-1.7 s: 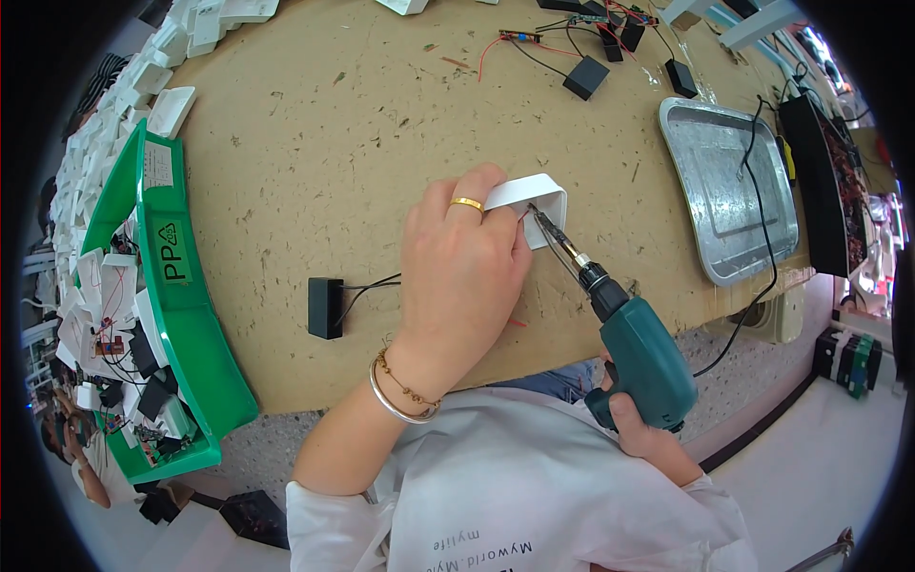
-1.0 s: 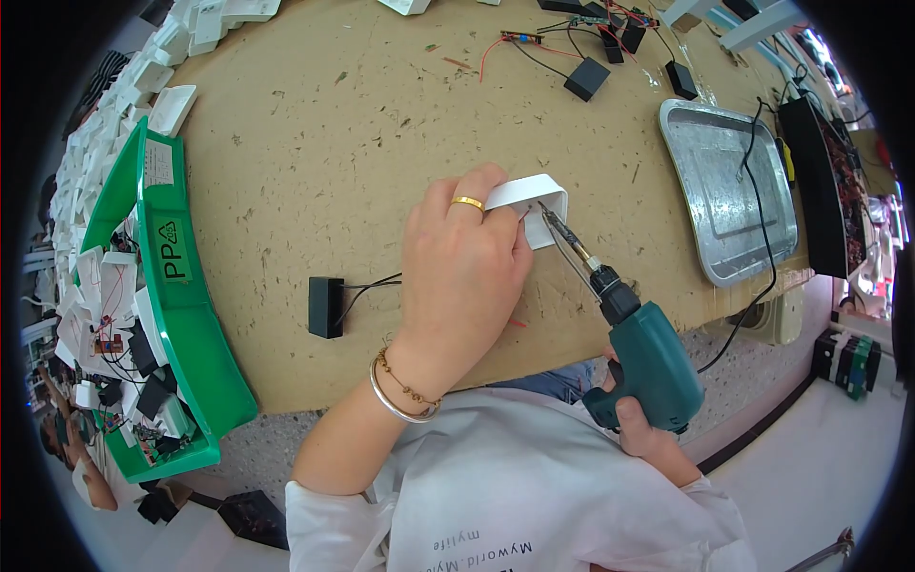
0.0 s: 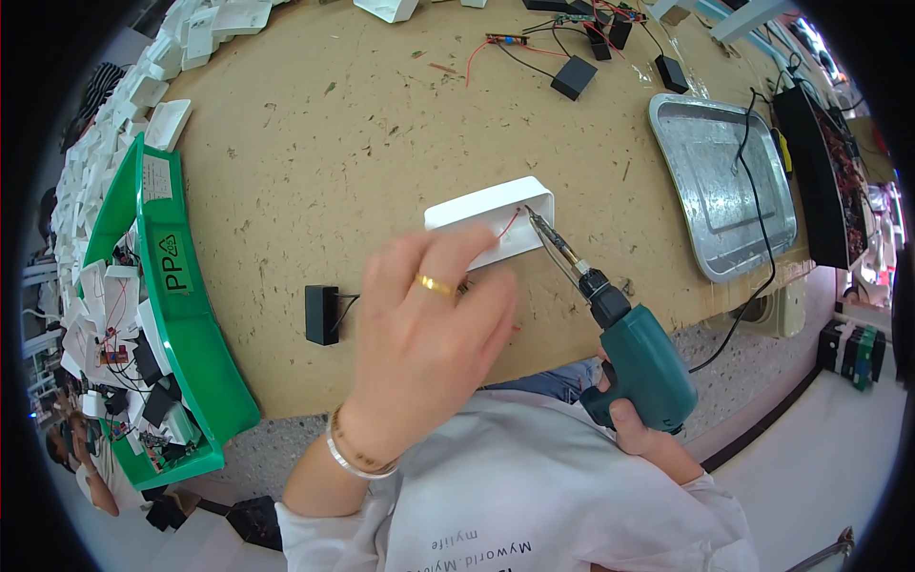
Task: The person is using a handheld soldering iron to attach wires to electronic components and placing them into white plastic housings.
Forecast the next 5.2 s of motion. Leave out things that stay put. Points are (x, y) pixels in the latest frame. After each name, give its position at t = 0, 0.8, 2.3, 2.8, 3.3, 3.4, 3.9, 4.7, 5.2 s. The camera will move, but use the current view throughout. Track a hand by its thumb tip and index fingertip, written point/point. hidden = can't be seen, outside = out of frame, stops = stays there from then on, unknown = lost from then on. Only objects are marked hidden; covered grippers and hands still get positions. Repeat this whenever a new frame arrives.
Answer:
green soldering gun: (640, 355) (632, 363) (632, 358) (631, 357) (632, 355) (632, 355) (635, 351) (684, 353) (682, 294)
white plastic housing: (490, 223) (483, 227) (502, 219) (502, 219) (504, 218) (504, 219) (503, 221) (490, 226) (55, 341)
left hand: (483, 297)/(476, 287) (481, 265)/(467, 255) (494, 244)/(493, 234) (492, 245)/(492, 236) (493, 245)/(489, 237) (494, 244)/(490, 236) (492, 245)/(493, 235) (480, 277)/(472, 218) (68, 345)/(49, 354)
right hand: (604, 402)/(603, 363) (597, 406)/(597, 379) (595, 402)/(597, 371) (593, 402)/(597, 370) (593, 396)/(597, 372) (593, 395)/(596, 371) (595, 394)/(598, 372) (649, 418)/(636, 344) (665, 353)/(643, 291)

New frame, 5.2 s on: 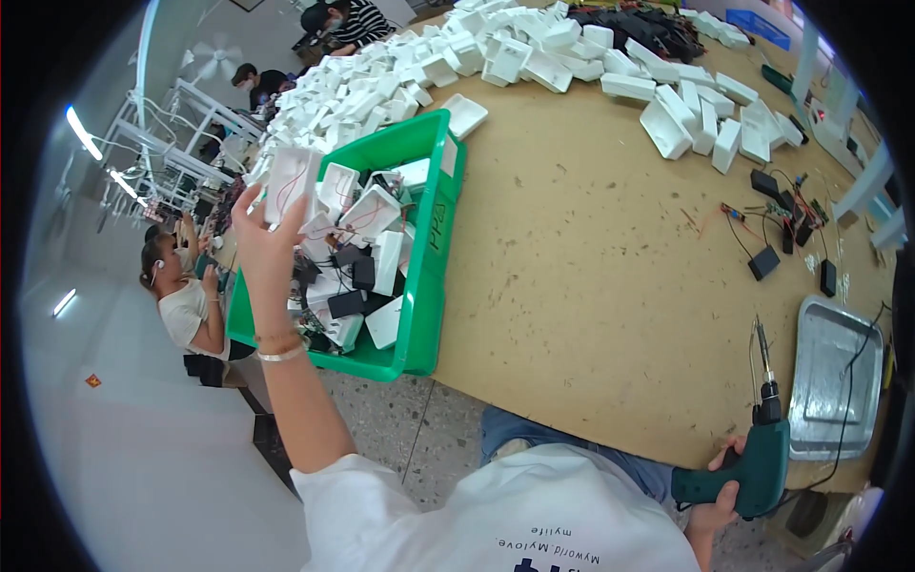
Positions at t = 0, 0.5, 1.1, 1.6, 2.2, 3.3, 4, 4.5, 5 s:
green soldering gun: (765, 450) (761, 454) (754, 459) (747, 463) (752, 459) (769, 451) (736, 455) (716, 457) (719, 459)
white plastic housing: (665, 127) (665, 127) (645, 173) (638, 326) (638, 326) (644, 319) (653, 318) (656, 321) (657, 325)
black box with wired circuit board: (763, 262) (763, 262) (763, 262) (763, 262) (764, 260) (552, 348) (537, 347) stops
black box with wired circuit board: hidden hidden (787, 235) (787, 235) (770, 221) (749, 257) stops
left hand: (306, 200)/(268, 187) (524, 105)/(509, 74) (638, 169)/(640, 149) (677, 257)/(685, 238) (687, 196)/(687, 194) (629, 353)/(623, 350) (643, 345)/(637, 343) stops
right hand: (734, 486)/(741, 440) (732, 488)/(733, 442) (726, 492)/(726, 445) (716, 497)/(714, 446) (721, 491)/(719, 442) (740, 484)/(738, 436) (705, 492)/(703, 443) (677, 487)/(697, 452) (676, 493)/(695, 449)

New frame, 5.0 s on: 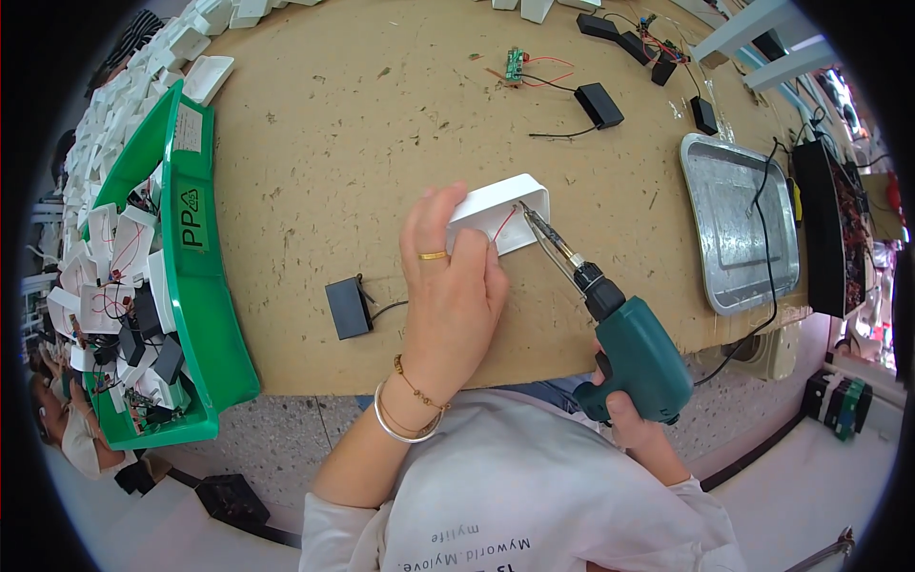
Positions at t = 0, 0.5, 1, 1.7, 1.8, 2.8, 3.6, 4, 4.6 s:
green soldering gun: (636, 346) (631, 339) (636, 341) (635, 338) (635, 337) (658, 355) (644, 357) (635, 348) (641, 344)
left hand: (484, 253)/(479, 257) (483, 254)/(480, 257) (484, 255)/(483, 256) (483, 256)/(482, 253) (482, 256)/(482, 254) (499, 269)/(476, 250) (476, 256)/(462, 254) (478, 253)/(464, 256) (481, 245)/(477, 252)
right hand: (601, 404)/(601, 341) (600, 396)/(601, 338) (602, 397)/(606, 336) (606, 398)/(603, 341) (606, 397)/(603, 341) (636, 413)/(614, 350) (612, 416)/(604, 350) (603, 407)/(601, 343) (610, 402)/(601, 340)

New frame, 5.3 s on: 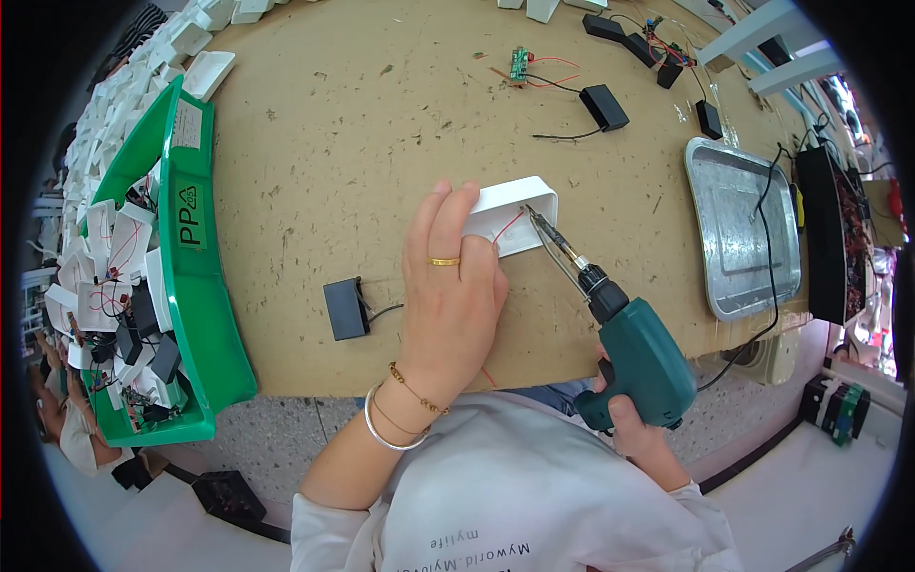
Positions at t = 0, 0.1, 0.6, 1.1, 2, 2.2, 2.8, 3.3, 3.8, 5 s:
green soldering gun: (640, 349) (641, 349) (635, 348) (635, 346) (642, 351) (653, 362) (680, 354) (680, 348) (676, 340) (626, 342)
left hand: (482, 255)/(482, 259) (482, 255)/(482, 258) (482, 255)/(483, 259) (483, 255)/(481, 261) (484, 261)/(479, 259) (484, 262)/(481, 258) (472, 329)/(495, 300) (458, 362)/(473, 343) (498, 287)/(491, 277) (494, 246)/(486, 242)
right hand: (606, 406)/(603, 344) (607, 407)/(604, 344) (601, 404)/(601, 351) (605, 399)/(601, 352) (610, 407)/(605, 347) (619, 419)/(608, 353) (663, 410)/(628, 357) (664, 407)/(628, 354) (664, 400)/(627, 347) (594, 399)/(591, 340)

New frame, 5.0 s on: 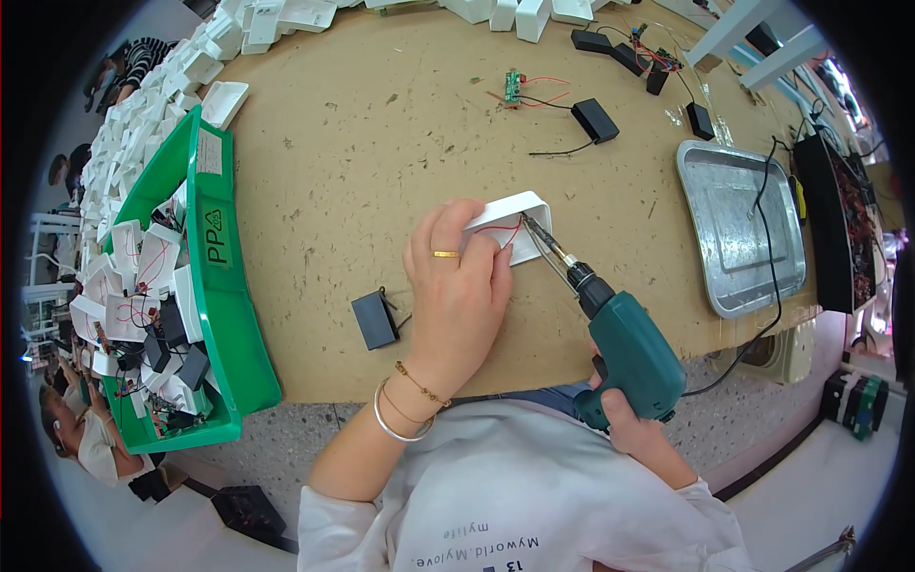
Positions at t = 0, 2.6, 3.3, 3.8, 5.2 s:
green soldering gun: (629, 343) (645, 344) (655, 345) (690, 328) (637, 346)
white plastic housing: (499, 232) (499, 229) (503, 232) (152, 171) hidden
black box with wired circuit board: (375, 320) (374, 318) (378, 316) (369, 250) hidden
left hand: (498, 259)/(490, 255) (501, 254)/(491, 249) (512, 274)/(495, 226) (164, 230)/(145, 194) (242, 86)/(233, 84)
right hand: (599, 398)/(597, 343) (619, 397)/(609, 339) (632, 400)/(613, 343) (674, 379)/(644, 326) (616, 397)/(601, 342)

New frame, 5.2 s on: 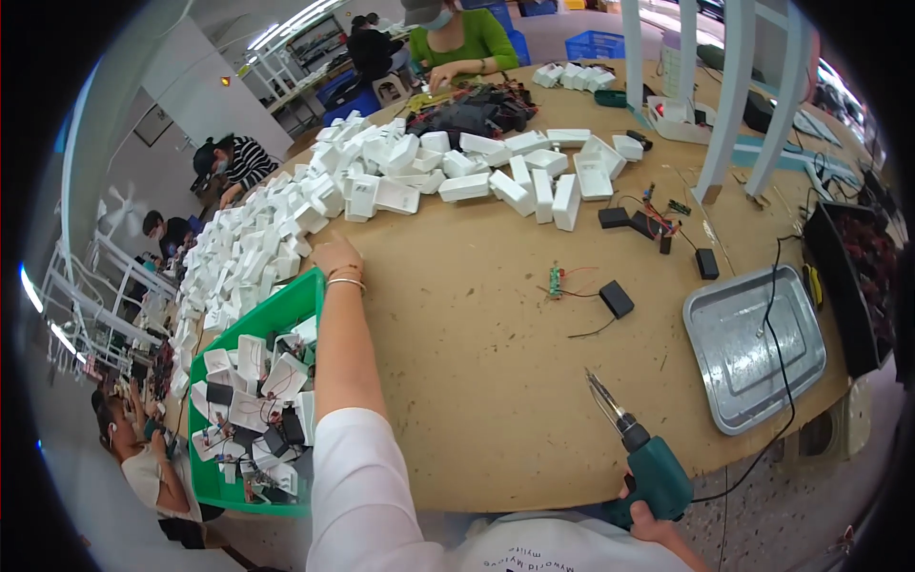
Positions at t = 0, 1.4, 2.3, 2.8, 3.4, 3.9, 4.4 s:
green soldering gun: (655, 466) (692, 445) (682, 442) (680, 445) (685, 449) (689, 467) (678, 497)
black box with wired circuit board: (616, 299) (610, 295) (515, 340) (421, 388) (453, 452) (446, 444) (447, 443)
left hand: (347, 244)/(339, 239) (563, 299)/(553, 286) (473, 359)/(463, 357) (407, 331)/(426, 324) (553, 423)/(544, 424) (545, 433)/(546, 427) (560, 426)/(552, 427)
right hand: (633, 506)/(629, 467) (679, 491)/(654, 453) (666, 484)/(650, 445) (660, 486)/(650, 446) (664, 491)/(652, 450) (671, 511)/(656, 470) (658, 537)/(648, 491)

